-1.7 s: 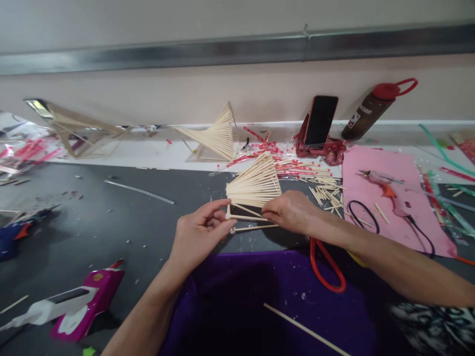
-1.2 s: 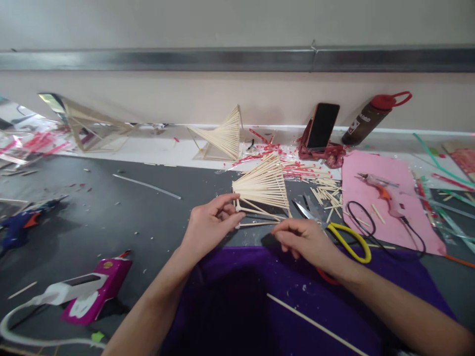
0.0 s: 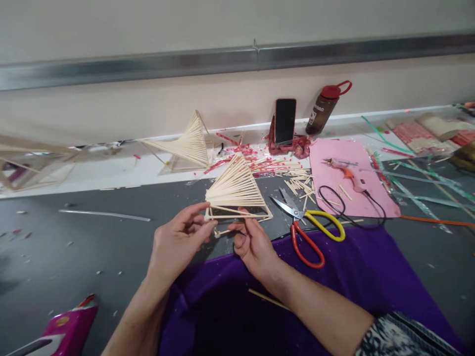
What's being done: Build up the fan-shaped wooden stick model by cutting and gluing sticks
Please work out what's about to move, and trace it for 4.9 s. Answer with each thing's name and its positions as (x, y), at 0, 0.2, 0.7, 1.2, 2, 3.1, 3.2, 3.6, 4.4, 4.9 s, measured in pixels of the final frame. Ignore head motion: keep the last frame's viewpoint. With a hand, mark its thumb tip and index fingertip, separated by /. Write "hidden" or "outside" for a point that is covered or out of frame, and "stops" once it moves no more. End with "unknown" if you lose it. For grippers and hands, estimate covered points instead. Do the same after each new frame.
left hand: (216, 222)/(208, 205) (216, 223)/(208, 205) (216, 222)/(208, 206) (216, 221)/(208, 205) (200, 215)/(207, 207) (183, 216)/(178, 220) (192, 244)/(187, 248) (250, 249)/(236, 224) (247, 221)/(249, 214) (248, 221)/(250, 210)
right hand: (245, 215)/(241, 211) (245, 214)/(240, 211) (245, 216)/(245, 213) (254, 217)/(249, 209) (254, 218)/(249, 212) (255, 217)/(249, 211) (255, 217)/(249, 211) (256, 216)/(250, 210) (259, 216)/(251, 213) (263, 244)/(255, 233)

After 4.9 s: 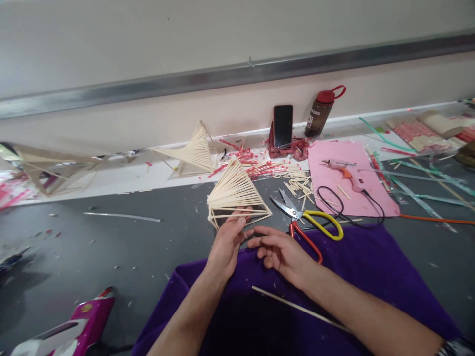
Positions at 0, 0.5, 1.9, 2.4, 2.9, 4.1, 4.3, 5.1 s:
fan-shaped wooden stick model: (235, 194) (237, 193) (236, 191) (234, 191) (231, 197) (230, 206) stops
left hand: (246, 219)/(248, 210) (246, 215)/(251, 207) (245, 211)/(248, 203) (249, 213)/(250, 205) (253, 217)/(250, 207) (256, 225)/(252, 223) stops
right hand: (261, 240)/(254, 231) (283, 210)/(278, 210) (265, 207)/(265, 206) (265, 206)/(265, 209) (263, 215)/(266, 219) (261, 227)/(264, 231) (261, 227)/(264, 232) (268, 221)/(265, 223)

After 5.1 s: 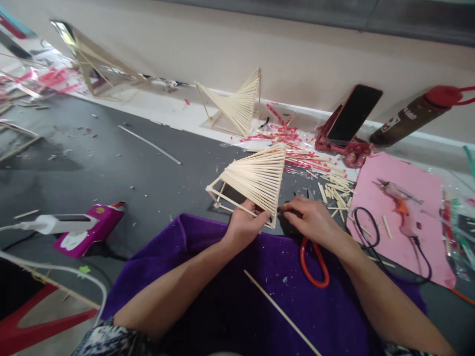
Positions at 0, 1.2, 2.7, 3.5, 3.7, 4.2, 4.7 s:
left hand: (272, 213)/(269, 208) (272, 213)/(269, 208) (271, 213)/(271, 208) (242, 237)/(241, 205) (216, 245)/(224, 227) (198, 177)/(206, 166) (207, 188)/(216, 177)
right hand: (286, 215)/(281, 215) (278, 215)/(275, 220) (288, 208)/(279, 211) (315, 199)/(311, 199) (347, 189)/(347, 193) (286, 217)/(278, 200) (288, 233)/(283, 236)

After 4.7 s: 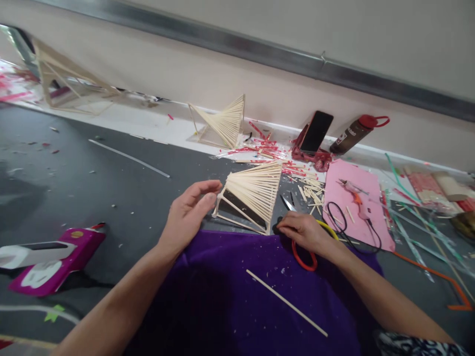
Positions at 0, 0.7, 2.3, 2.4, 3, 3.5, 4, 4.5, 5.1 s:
fan-shaped wooden stick model: (253, 196) (249, 191) (241, 183) (241, 184) (248, 186) stops
left hand: (216, 194)/(219, 185) (225, 209)/(224, 201) (222, 201)/(222, 206) stops
right hand: (282, 229)/(278, 232) (317, 178)/(310, 173) (315, 159)/(308, 161) (296, 181)/(290, 180) (268, 215)/(267, 218) (267, 214)/(270, 219) (266, 214)/(270, 219) (270, 216)/(268, 217) (267, 214)/(270, 221)

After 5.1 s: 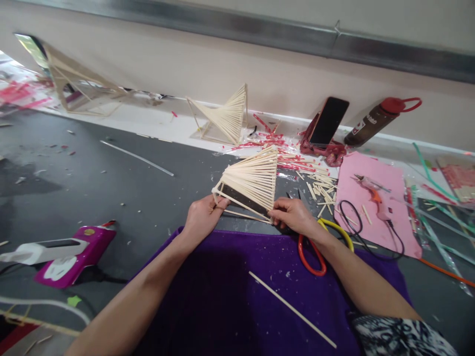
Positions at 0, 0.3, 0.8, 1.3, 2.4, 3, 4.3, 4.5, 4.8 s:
fan-shaped wooden stick model: (250, 183) (250, 182) (251, 181) (254, 188) (231, 184) (240, 184) (256, 183) (258, 182) (261, 181)
left hand: (226, 200)/(225, 208) (226, 201)/(224, 208) (230, 208)/(231, 210) (221, 213)/(227, 207) (229, 192)/(235, 209) (223, 179)/(235, 195) (232, 182)/(234, 196) (234, 186)/(239, 199) (238, 187)/(238, 205)
right hand: (270, 214)/(274, 221) (270, 213)/(273, 220) (277, 202)/(273, 206) (289, 200)/(289, 200) (239, 214)/(231, 197) (244, 212)/(233, 195) (295, 198)/(288, 193) (293, 202)/(283, 197) (291, 204)/(280, 203)

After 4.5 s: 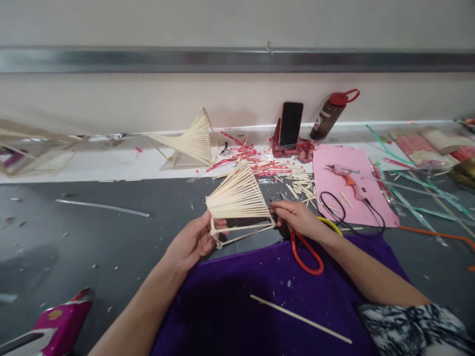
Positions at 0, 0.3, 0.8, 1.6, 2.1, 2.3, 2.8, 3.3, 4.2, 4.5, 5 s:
fan-shaped wooden stick model: (239, 201) (241, 199) (241, 198) (239, 203) (238, 204) (239, 203) (236, 207) (248, 222) (242, 220) (239, 213) (239, 214)
left hand: (214, 213)/(223, 224) (216, 214)/(223, 231) (215, 210)/(222, 228) (216, 217)/(223, 234) (216, 218)/(224, 232) (218, 219)/(219, 236) (215, 226)/(226, 239) (256, 297)/(255, 289) (214, 239)/(249, 272) (210, 228)/(238, 253) (212, 229)/(230, 243)
right hand: (278, 210)/(268, 207) (277, 213)/(266, 214) (273, 216)/(273, 223) (272, 219)/(267, 222) (272, 219)/(266, 221) (272, 218)/(266, 221) (271, 225)/(265, 223) (272, 220)/(272, 220) (275, 219)/(271, 215) stops

